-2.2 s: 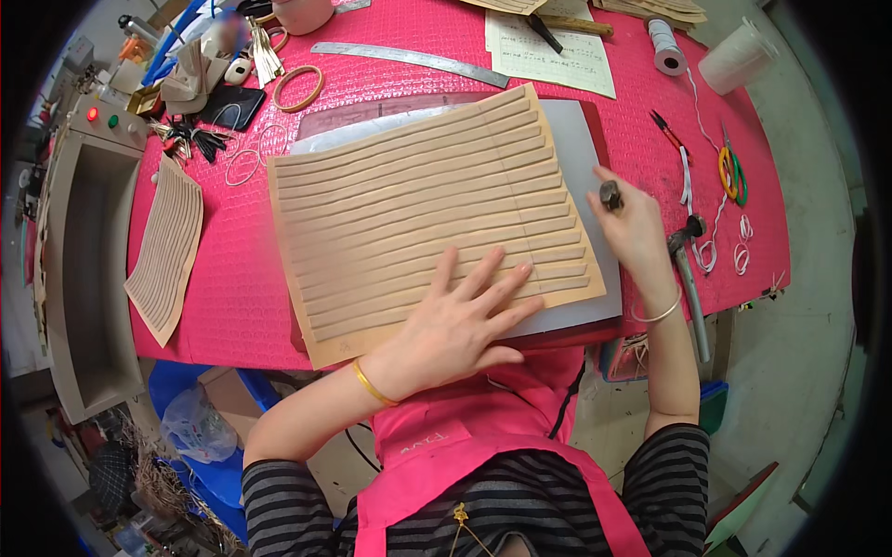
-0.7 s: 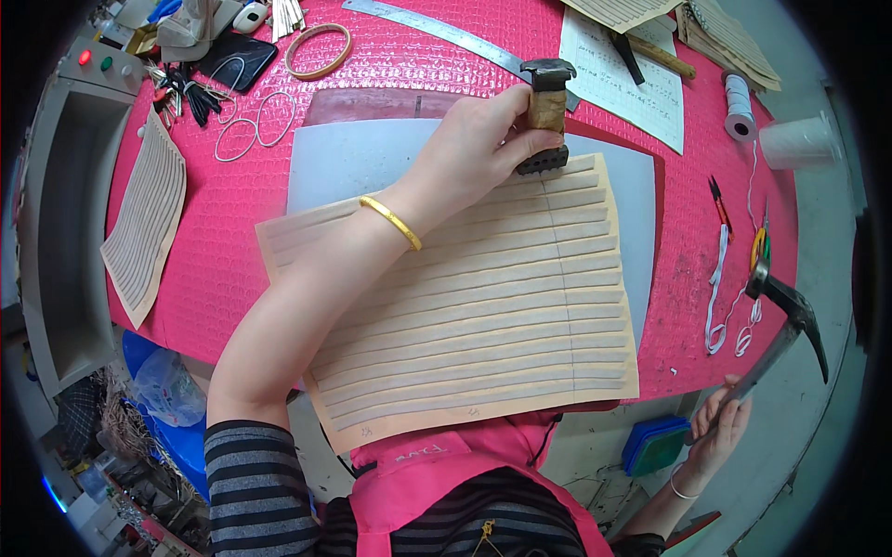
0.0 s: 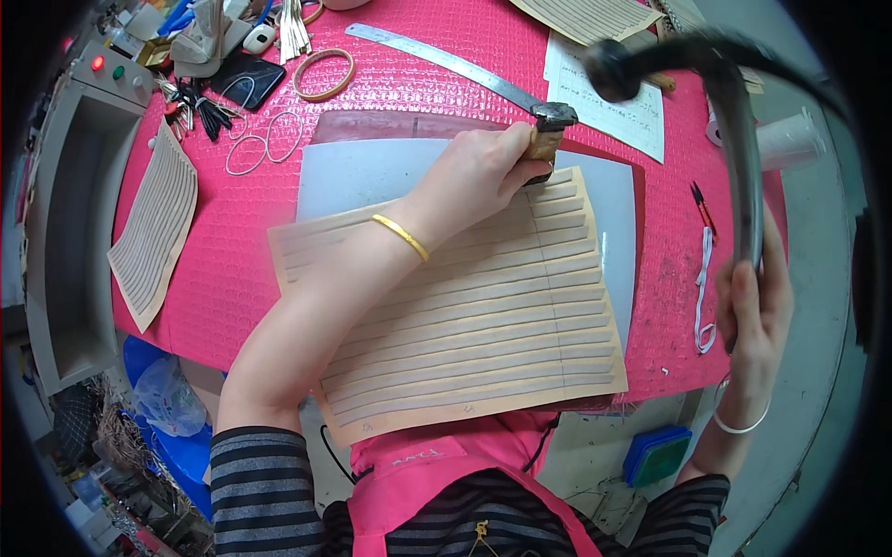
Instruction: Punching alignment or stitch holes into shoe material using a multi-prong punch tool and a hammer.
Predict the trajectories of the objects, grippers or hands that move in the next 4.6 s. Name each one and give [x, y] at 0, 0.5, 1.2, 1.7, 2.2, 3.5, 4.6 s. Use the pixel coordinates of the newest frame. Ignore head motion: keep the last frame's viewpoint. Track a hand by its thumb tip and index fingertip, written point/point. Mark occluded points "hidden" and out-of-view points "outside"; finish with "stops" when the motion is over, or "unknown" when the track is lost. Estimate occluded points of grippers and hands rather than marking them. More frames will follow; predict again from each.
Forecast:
multi-prong punch with tape-wrapped handle: [545, 141] [569, 142] [538, 139] [546, 150] [556, 164] [560, 179] [571, 197]
metal cobbler's hammer: [740, 160] [697, 207] [642, 257] [649, 253] [752, 231] [739, 259] [718, 243]
left hand: [537, 167]/[528, 148] [562, 168]/[542, 151] [543, 157]/[533, 144] [543, 177]/[531, 156] [547, 198]/[527, 184] [552, 209]/[526, 195] [558, 219]/[537, 204]

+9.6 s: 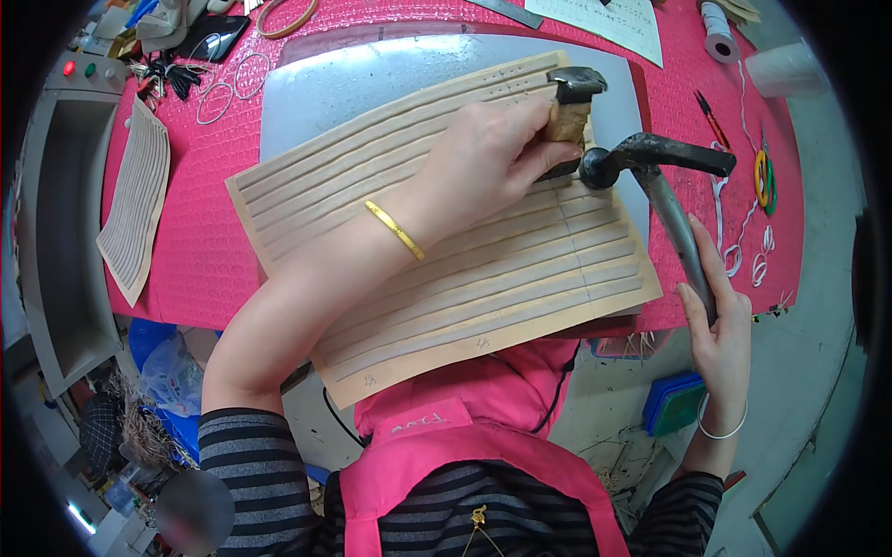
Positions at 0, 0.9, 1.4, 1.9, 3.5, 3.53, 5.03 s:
multi-prong punch with tape-wrapped handle: [567, 123] [574, 130] [575, 140] [596, 155] [603, 191] [612, 182] [513, 25]
metal cobbler's hammer: [677, 227] [676, 241] [678, 239] hidden [770, 263] [799, 287] [703, 247]
tan sheet with rows of beige strips: [449, 226] [449, 226] [449, 226] [449, 226] [449, 226] [449, 226] [430, 140]
left hand: [571, 153]/[546, 137] [576, 157]/[557, 143] [577, 173]/[559, 156] [582, 188]/[554, 170] [593, 207]/[578, 190] [597, 209]/[582, 192] [523, 40]/[513, 39]
right hand: [691, 289]/[698, 218] [685, 305]/[694, 242] [686, 299]/[698, 236] unknown

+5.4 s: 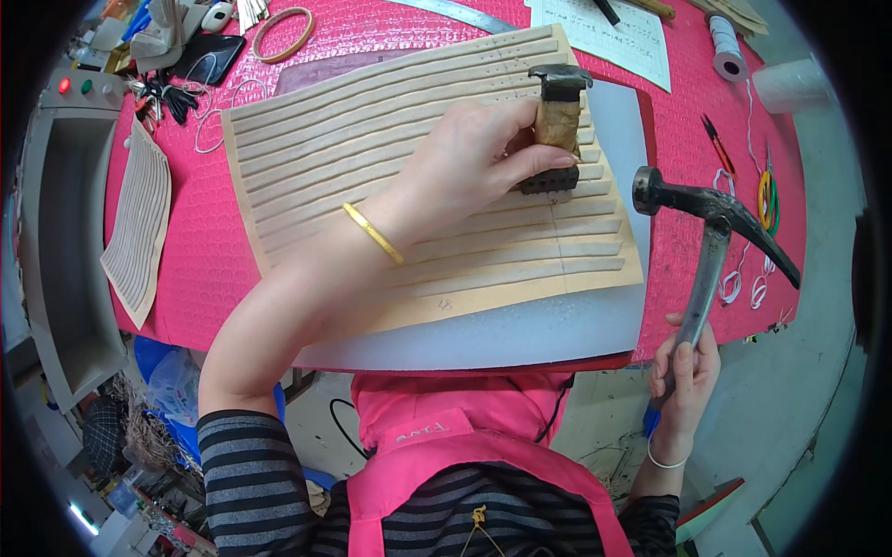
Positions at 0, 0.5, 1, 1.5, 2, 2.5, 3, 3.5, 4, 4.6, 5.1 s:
multi-prong punch with tape-wrapped handle: [556, 128] [584, 148] [596, 154] [535, 93] [579, 155] [603, 178] [534, 115] [583, 178] [601, 201] [593, 203] [593, 207]
metal cobbler's hammer: [704, 285] [713, 284] [690, 287] [667, 290] [667, 281] [670, 303] [671, 328] [669, 317] [743, 238] [670, 330] [676, 324]
left hand: [556, 159]/[543, 144] [571, 183]/[547, 160] [568, 184]/[538, 168] [561, 126]/[552, 113] [573, 190]/[557, 167] [583, 205]/[562, 185] [571, 155]/[566, 136] [577, 213]/[556, 193] [593, 230]/[571, 216] [584, 241]/[570, 219] [583, 241]/[561, 218]
right hand: [684, 338]/[671, 318] [693, 339]/[687, 308] unknown

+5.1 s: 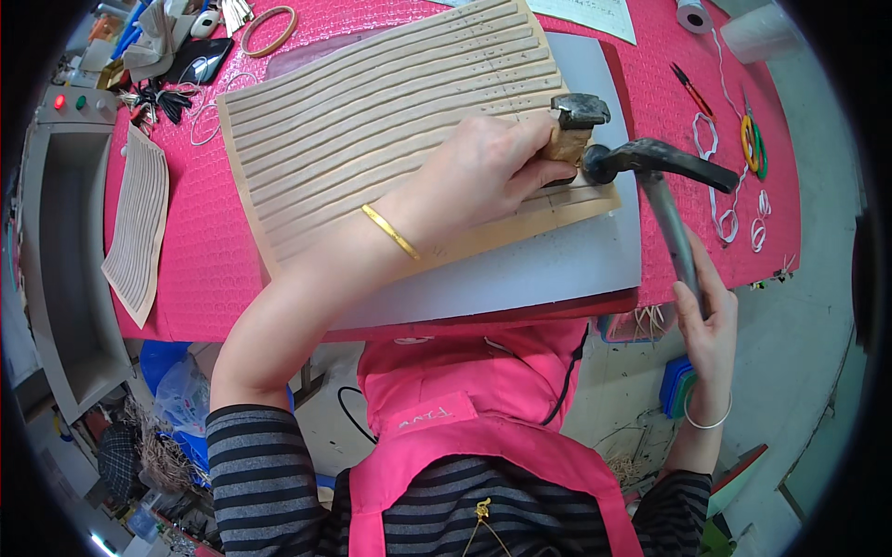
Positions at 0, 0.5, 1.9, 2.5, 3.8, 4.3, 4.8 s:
multi-prong punch with tape-wrapped handle: [570, 139] [570, 162] [599, 164] [431, 57] [252, 268] [219, 361] [157, 348]
metal cobbler's hammer: [672, 227] [756, 220] hidden [669, 238] [706, 255] stops
tan sheet with rows of beige strips: [139, 224] [139, 224] [139, 224] [139, 224] [139, 224] [143, 221] [404, 179]
left hand: [566, 174]/[540, 154] [551, 173]/[530, 158] [570, 198]/[548, 185] [446, 67]/[456, 64] [245, 268]/[257, 260] [206, 369]/[215, 356] [135, 349]/[153, 319]
right hand: [679, 287]/[689, 232] [756, 308]/[758, 242] [841, 353]/[848, 331] [682, 300]/[692, 251] unknown

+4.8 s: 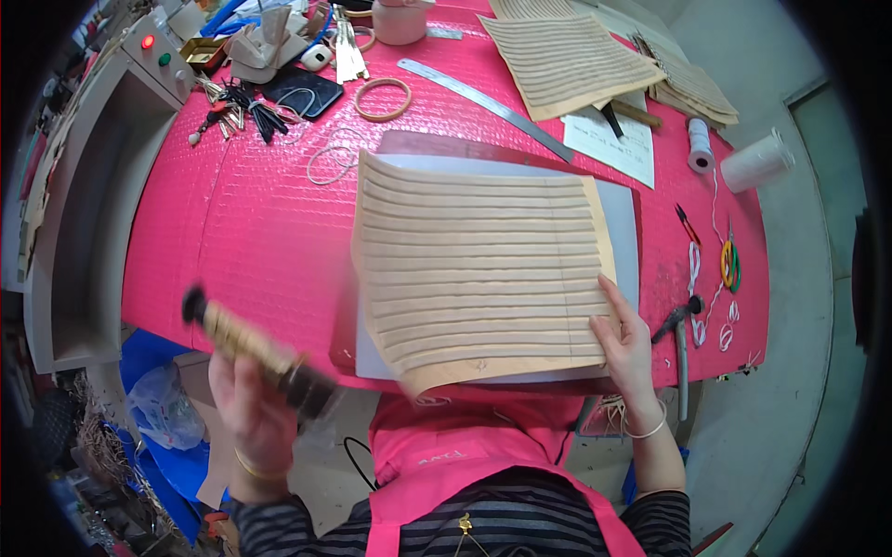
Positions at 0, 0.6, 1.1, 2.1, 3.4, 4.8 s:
multi-prong punch with tape-wrapped handle: [259, 354] [558, 144] [558, 149] [576, 161] [561, 173] [573, 180]
metal cobbler's hammer: [682, 354] [680, 359] [748, 346] [692, 217] [688, 208] [688, 201]
left hand: [236, 347]/[256, 325] [568, 153]/[555, 154] [563, 167]/[546, 158] [566, 183]/[554, 168] [555, 194]/[540, 181] [570, 202]/[551, 186]
right hand: [596, 318]/[606, 275] [678, 392]/[693, 373] [719, 389]/[711, 381] [696, 281]/[700, 235] [684, 274]/[682, 224] [817, 275]/[814, 266]

